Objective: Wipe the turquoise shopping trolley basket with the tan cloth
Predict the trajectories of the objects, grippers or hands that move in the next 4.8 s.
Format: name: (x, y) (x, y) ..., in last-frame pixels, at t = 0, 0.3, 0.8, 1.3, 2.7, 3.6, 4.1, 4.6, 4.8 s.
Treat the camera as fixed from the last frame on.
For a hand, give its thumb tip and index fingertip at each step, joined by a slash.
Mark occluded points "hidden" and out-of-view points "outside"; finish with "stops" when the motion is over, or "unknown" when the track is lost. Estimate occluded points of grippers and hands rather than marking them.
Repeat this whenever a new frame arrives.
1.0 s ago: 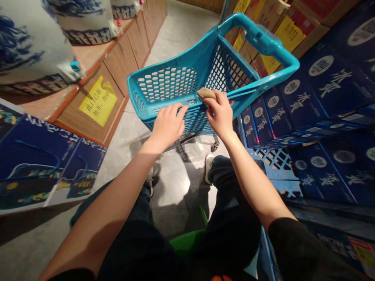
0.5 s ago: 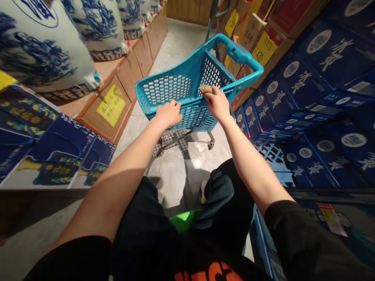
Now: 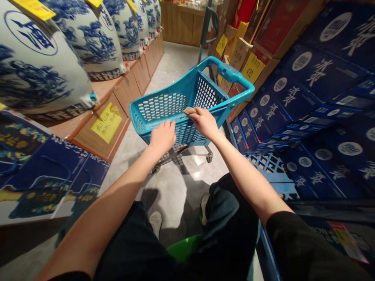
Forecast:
turquoise shopping trolley: (183, 108) (181, 108) (180, 108) (177, 108) (174, 105) (168, 107) stops
tan cloth: (190, 112) (216, 101) (210, 104) (211, 104) (205, 99) (213, 96) (211, 99) (206, 101) (221, 96)
left hand: (174, 133)/(173, 123) (172, 133)/(173, 124) (167, 138)/(170, 126) (159, 140)/(163, 129) (168, 125)/(165, 115) (175, 130)/(175, 114) (176, 131)/(176, 116) stops
right hand: (195, 119)/(186, 118) (217, 112)/(209, 108) (212, 116)/(203, 112) (214, 117)/(204, 112) (206, 111)/(199, 108) (212, 109)/(205, 106) (212, 112)/(204, 107) (210, 112)/(202, 110) (222, 106)/(213, 105)

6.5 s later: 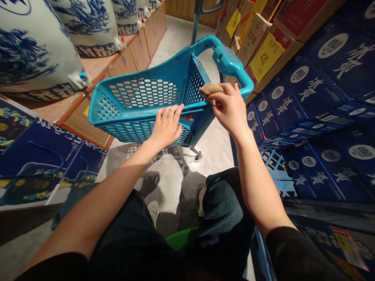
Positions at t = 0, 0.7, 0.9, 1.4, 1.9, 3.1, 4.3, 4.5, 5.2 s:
tan cloth: (212, 90) (217, 88) (196, 97) (196, 98) (200, 97) (221, 86) (203, 93) (216, 88) (218, 87)
right hand: (215, 104)/(205, 101) (217, 103)/(208, 100) (202, 110)/(193, 108) (204, 109)/(193, 109) (207, 108)/(196, 106) (219, 101)/(211, 96) (205, 105)/(200, 104) (215, 101)/(210, 99) (216, 101)/(210, 98)

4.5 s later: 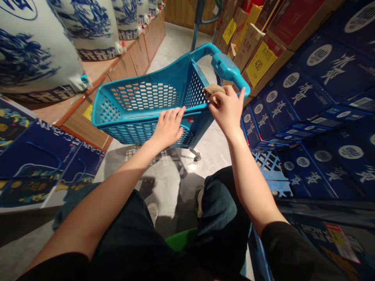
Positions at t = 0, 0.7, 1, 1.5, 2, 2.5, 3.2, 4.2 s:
tan cloth: (214, 91) (216, 91) (208, 93) (208, 93) (204, 95) (205, 94) (219, 89) (207, 94)
right hand: (213, 103)/(209, 102) (214, 104)/(208, 101) (209, 105)/(203, 104) (210, 106)/(204, 104) (207, 107)/(200, 107) (208, 108)/(200, 107) (218, 104)/(210, 100) (210, 107)/(202, 104)

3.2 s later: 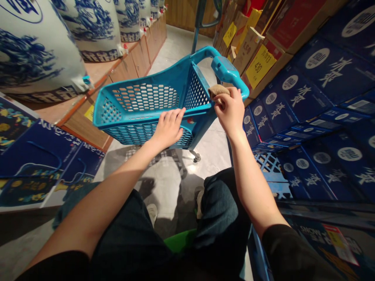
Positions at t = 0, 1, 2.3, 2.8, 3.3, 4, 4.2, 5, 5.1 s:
tan cloth: (219, 91) (207, 96) (214, 91) (216, 91) (220, 89) (201, 99) (213, 92) (192, 102) (198, 99)
right hand: (217, 106)/(210, 102) (210, 108)/(202, 105) (213, 105)/(205, 102) (215, 104)/(206, 102) (217, 103)/(209, 100) (204, 109)/(196, 108) (211, 105)/(205, 102) (197, 111)/(190, 112) (201, 109)/(194, 110)

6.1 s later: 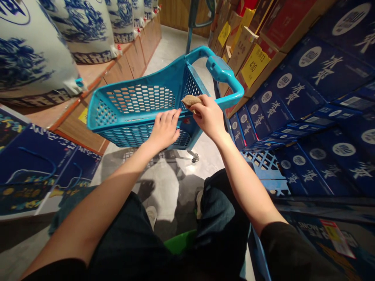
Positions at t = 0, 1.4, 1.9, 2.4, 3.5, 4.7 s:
tan cloth: (192, 101) (198, 99) (187, 104) (187, 105) (198, 97) (221, 88)
right hand: (198, 112)/(190, 112) (203, 110)/(195, 108) (192, 113)/(186, 115) (193, 114)/(186, 115) (201, 109)/(194, 108) (218, 103)/(212, 99)

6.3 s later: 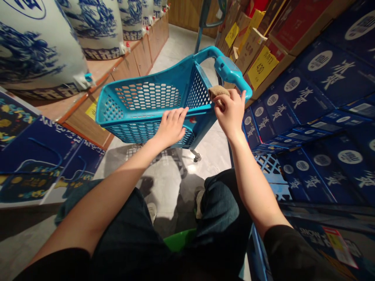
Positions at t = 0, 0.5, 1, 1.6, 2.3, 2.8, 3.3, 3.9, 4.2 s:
tan cloth: (219, 92) (219, 92) (225, 90) (213, 94) (213, 93) (220, 90) (218, 91) (220, 91) (201, 98)
right hand: (217, 106)/(211, 103) (219, 106)/(212, 102) (222, 104)/(215, 100) (214, 107)/(207, 104) (214, 106)/(206, 103) (218, 105)/(212, 101) (217, 104)/(211, 101) (219, 105)/(213, 101) (206, 110)/(198, 109)

